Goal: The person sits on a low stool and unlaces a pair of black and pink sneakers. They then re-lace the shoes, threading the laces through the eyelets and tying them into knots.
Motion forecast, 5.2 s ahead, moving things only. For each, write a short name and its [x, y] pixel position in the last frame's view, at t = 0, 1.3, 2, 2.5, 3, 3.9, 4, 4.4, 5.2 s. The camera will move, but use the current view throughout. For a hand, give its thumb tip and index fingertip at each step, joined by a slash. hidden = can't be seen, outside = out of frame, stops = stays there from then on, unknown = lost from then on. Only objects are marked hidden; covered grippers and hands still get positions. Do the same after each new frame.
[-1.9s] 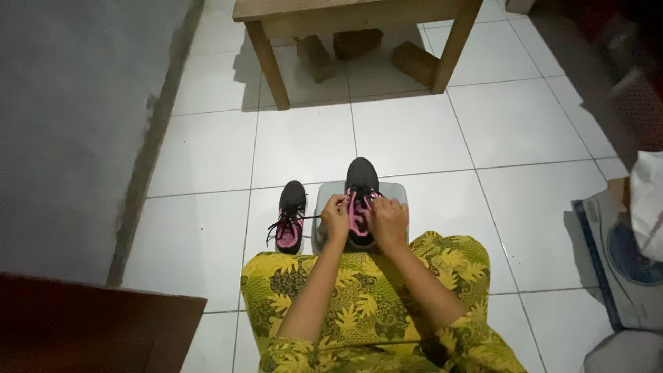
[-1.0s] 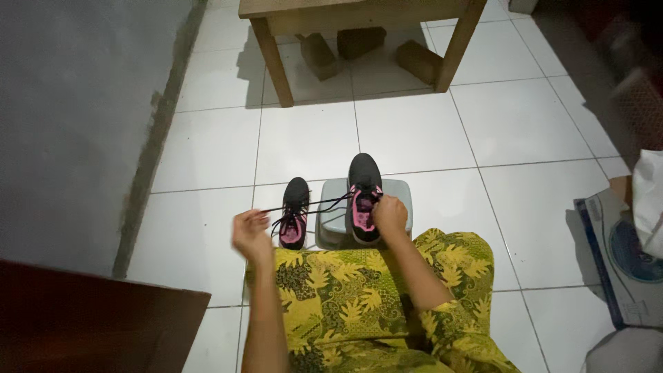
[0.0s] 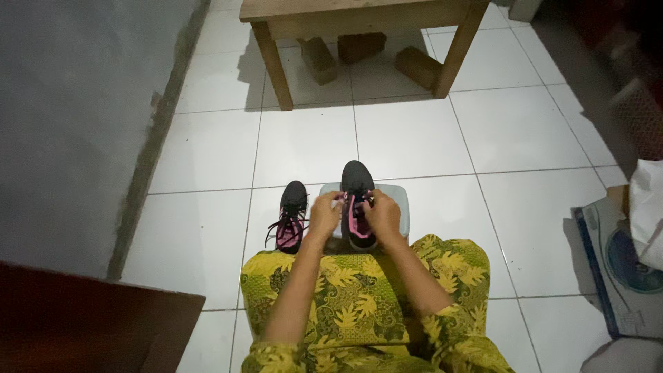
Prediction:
black shoelace: [354, 195] [339, 202] [325, 196] [348, 201] [344, 201] [345, 200] [345, 200] [347, 199] [355, 196]
left hand: [340, 199]/[340, 196] [320, 203]/[324, 196] [242, 182]/[245, 173] [335, 192]/[342, 184] [363, 205]/[361, 207] stops

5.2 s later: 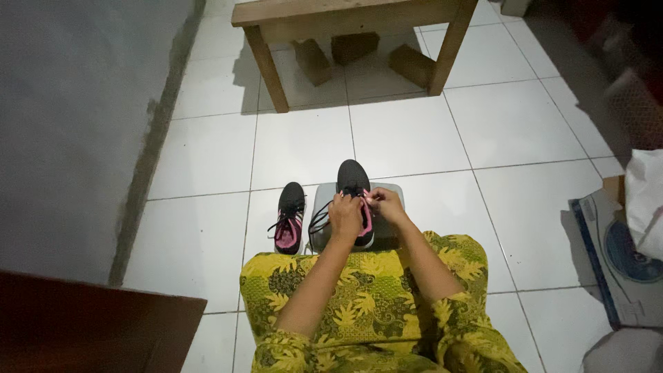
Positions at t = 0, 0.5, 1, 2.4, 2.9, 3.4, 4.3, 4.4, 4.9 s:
black shoelace: [351, 194] [359, 195] [387, 196] [364, 197] [362, 194] [364, 197] [355, 184] [354, 186] [350, 190]
left hand: [361, 203]/[359, 201] [347, 213]/[340, 188] [348, 207]/[334, 192] [346, 201]/[340, 206] [338, 199]/[337, 203] [338, 206]/[335, 206] [358, 187]/[361, 186] [357, 186]/[362, 181] [354, 194]/[355, 187]
right hand: [366, 197]/[366, 198] [385, 194]/[386, 195] [496, 186]/[495, 187] [391, 192]/[386, 197] [383, 193]/[379, 199] [406, 187]/[404, 189] [366, 184]/[368, 189] [363, 192]/[365, 197] [360, 188]/[352, 179]

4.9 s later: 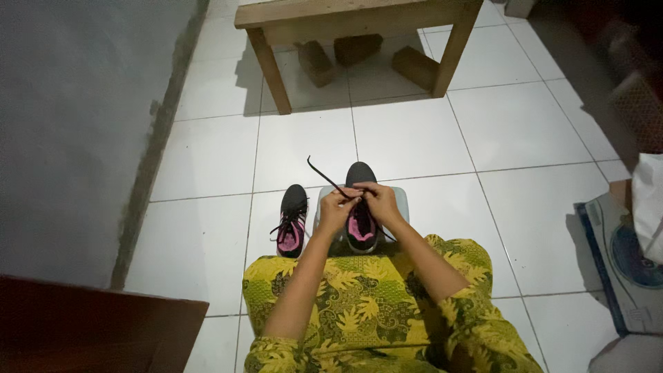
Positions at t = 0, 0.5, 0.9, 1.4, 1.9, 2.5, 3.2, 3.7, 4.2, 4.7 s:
black shoelace: [354, 195] [361, 199] [360, 199] [359, 198] [364, 194] [368, 197] [367, 199] [363, 202] stops
left hand: [358, 198]/[360, 191] [330, 206]/[334, 204] [332, 213]/[334, 225] [349, 212]/[346, 210] [348, 187]/[352, 191] [355, 189]/[357, 185] [353, 188]/[358, 192] [354, 190]/[356, 190] [356, 204]/[353, 200] [347, 214]/[346, 211]
right hand: [365, 193]/[357, 184] [416, 187]/[418, 179] [402, 202]/[409, 197] [372, 205]/[376, 203] [373, 184]/[368, 188] [363, 187]/[361, 186] [361, 192]/[365, 182] [361, 202]/[360, 199] [365, 200]/[359, 193] [385, 194]/[386, 187]

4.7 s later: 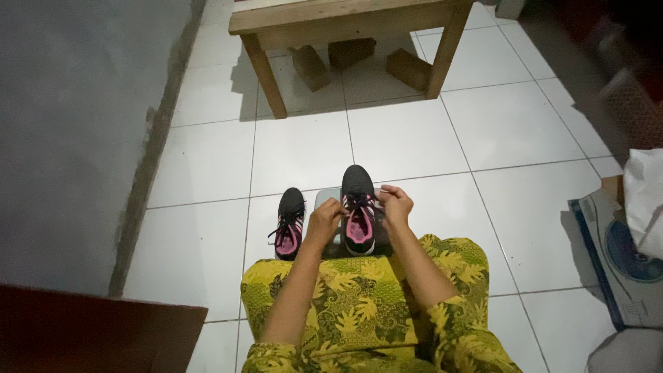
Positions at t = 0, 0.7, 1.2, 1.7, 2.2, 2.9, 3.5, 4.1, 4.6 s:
black and pink sneaker: [358, 209] [358, 209] [358, 209] [358, 209] [357, 209] [373, 206] [380, 204] [381, 205] [384, 213]
black and pink sneaker: [290, 224] [290, 224] [290, 224] [290, 224] [290, 219] [302, 185] [348, 203] [348, 204] [351, 211]
black shoelace: [359, 203] [357, 204] [358, 202] [355, 202] [373, 197] stops
left hand: [343, 213]/[342, 210] [344, 208]/[338, 208] [343, 207]/[343, 206] [326, 204]/[327, 203] [289, 230]/[277, 230] [291, 206]/[287, 189] [344, 214]/[335, 205] [341, 222]/[333, 202] [381, 300]/[380, 290]
right hand: [381, 193]/[382, 186] [374, 188]/[375, 187] [378, 189]/[382, 191] [377, 194]/[384, 191] [360, 225]/[376, 206] [385, 217]/[389, 198] [385, 214]/[394, 193] [383, 212]/[393, 197] [401, 301]/[401, 299]

